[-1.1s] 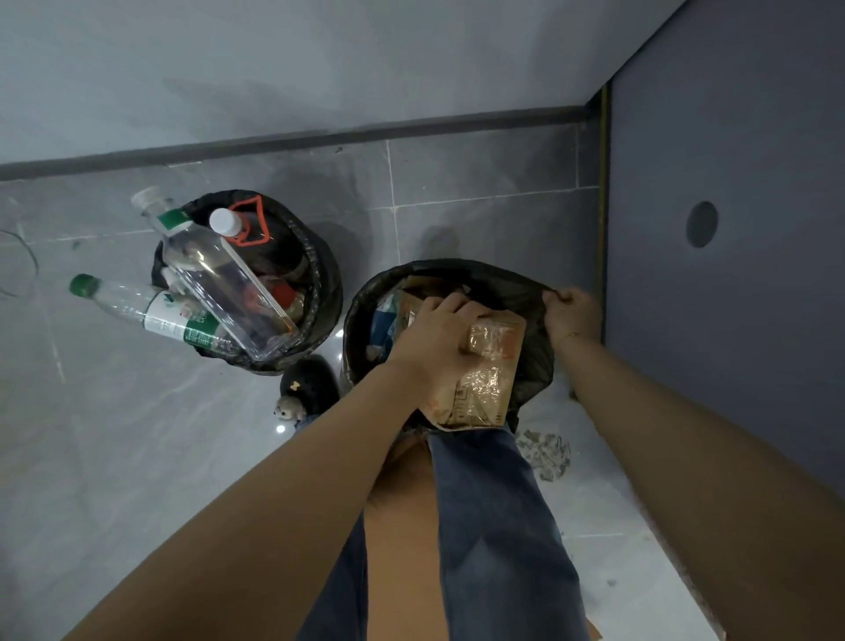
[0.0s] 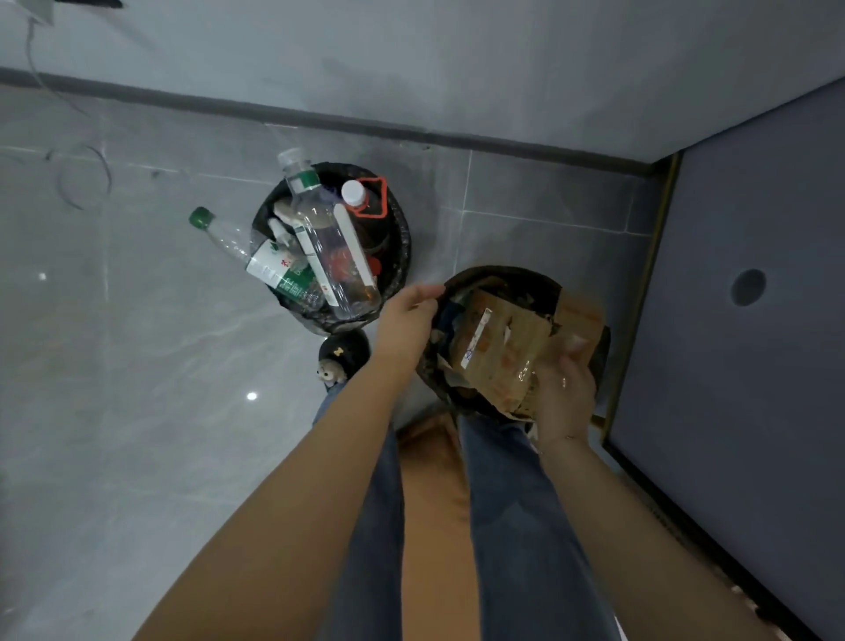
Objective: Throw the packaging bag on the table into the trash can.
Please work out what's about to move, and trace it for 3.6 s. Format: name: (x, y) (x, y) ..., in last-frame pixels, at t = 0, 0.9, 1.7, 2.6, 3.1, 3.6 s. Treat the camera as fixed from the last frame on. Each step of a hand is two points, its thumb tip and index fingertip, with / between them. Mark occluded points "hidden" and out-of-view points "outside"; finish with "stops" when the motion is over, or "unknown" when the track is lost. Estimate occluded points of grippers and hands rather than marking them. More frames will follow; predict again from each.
black-lined trash can with plastic bottles: (331, 248) (328, 247) (249, 200) (230, 193) stops
black-lined trash can with paper waste: (510, 344) (491, 349) (491, 349) (491, 349) (504, 343) (471, 315)
brown cardboard packaging: (518, 353) (523, 348) (523, 348) (523, 348) (530, 358) (496, 324)
left hand: (432, 303)/(444, 291) (264, 312)/(267, 306) (187, 252)/(201, 249) (371, 357)/(379, 345) (445, 373)/(422, 358) (414, 338)/(401, 320)
right hand: (539, 362)/(532, 358) (393, 297)/(409, 280) (299, 218)/(315, 201) (451, 315)/(453, 287) (599, 367)/(607, 356) (551, 332)/(524, 337)

